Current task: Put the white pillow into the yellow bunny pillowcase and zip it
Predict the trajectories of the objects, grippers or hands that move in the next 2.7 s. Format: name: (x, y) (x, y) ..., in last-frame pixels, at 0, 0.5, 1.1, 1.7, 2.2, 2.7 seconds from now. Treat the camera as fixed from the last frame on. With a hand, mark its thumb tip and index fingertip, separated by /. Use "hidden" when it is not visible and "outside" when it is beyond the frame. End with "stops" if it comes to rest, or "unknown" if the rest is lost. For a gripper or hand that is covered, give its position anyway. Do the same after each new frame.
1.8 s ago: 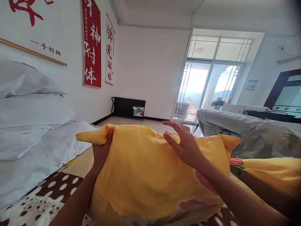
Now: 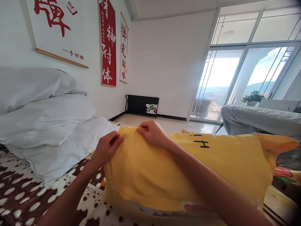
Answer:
left hand: (122, 138)/(116, 144) (117, 130)/(109, 139) (127, 130)/(125, 135) (125, 137)/(131, 135) (126, 132)/(121, 137) (106, 128)/(115, 131)
right hand: (139, 130)/(138, 135) (131, 135)/(136, 137) (130, 131)/(133, 133) (136, 128)/(137, 129) (145, 131)/(144, 131) (148, 128)/(147, 130)

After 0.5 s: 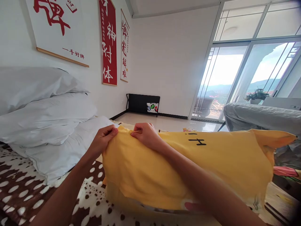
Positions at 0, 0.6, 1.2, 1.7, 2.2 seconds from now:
left hand: (119, 129)/(111, 138) (129, 129)/(126, 134) (127, 136)/(132, 134) (127, 131)/(123, 136) (108, 127)/(117, 129)
right hand: (132, 134)/(137, 136) (131, 130)/(135, 132) (138, 127)/(139, 128) (146, 130)/(145, 130) (150, 126)/(149, 129)

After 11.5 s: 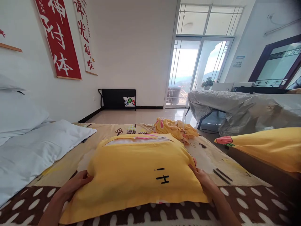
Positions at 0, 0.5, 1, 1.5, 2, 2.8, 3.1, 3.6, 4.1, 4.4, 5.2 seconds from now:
yellow bunny pillowcase with white pillow inside: hidden (139, 170) (146, 197) (147, 199) (149, 198) (149, 201) (146, 204) (150, 195) stops

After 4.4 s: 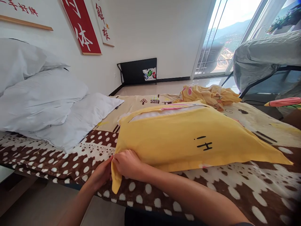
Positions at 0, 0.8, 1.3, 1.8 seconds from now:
left hand: (115, 156)/(119, 160) (117, 160)/(119, 159) (120, 161)/(122, 159) (107, 169)/(108, 163)
right hand: (115, 159)/(119, 163) (117, 164)/(120, 164) (119, 152)/(119, 153) (118, 150)/(117, 152)

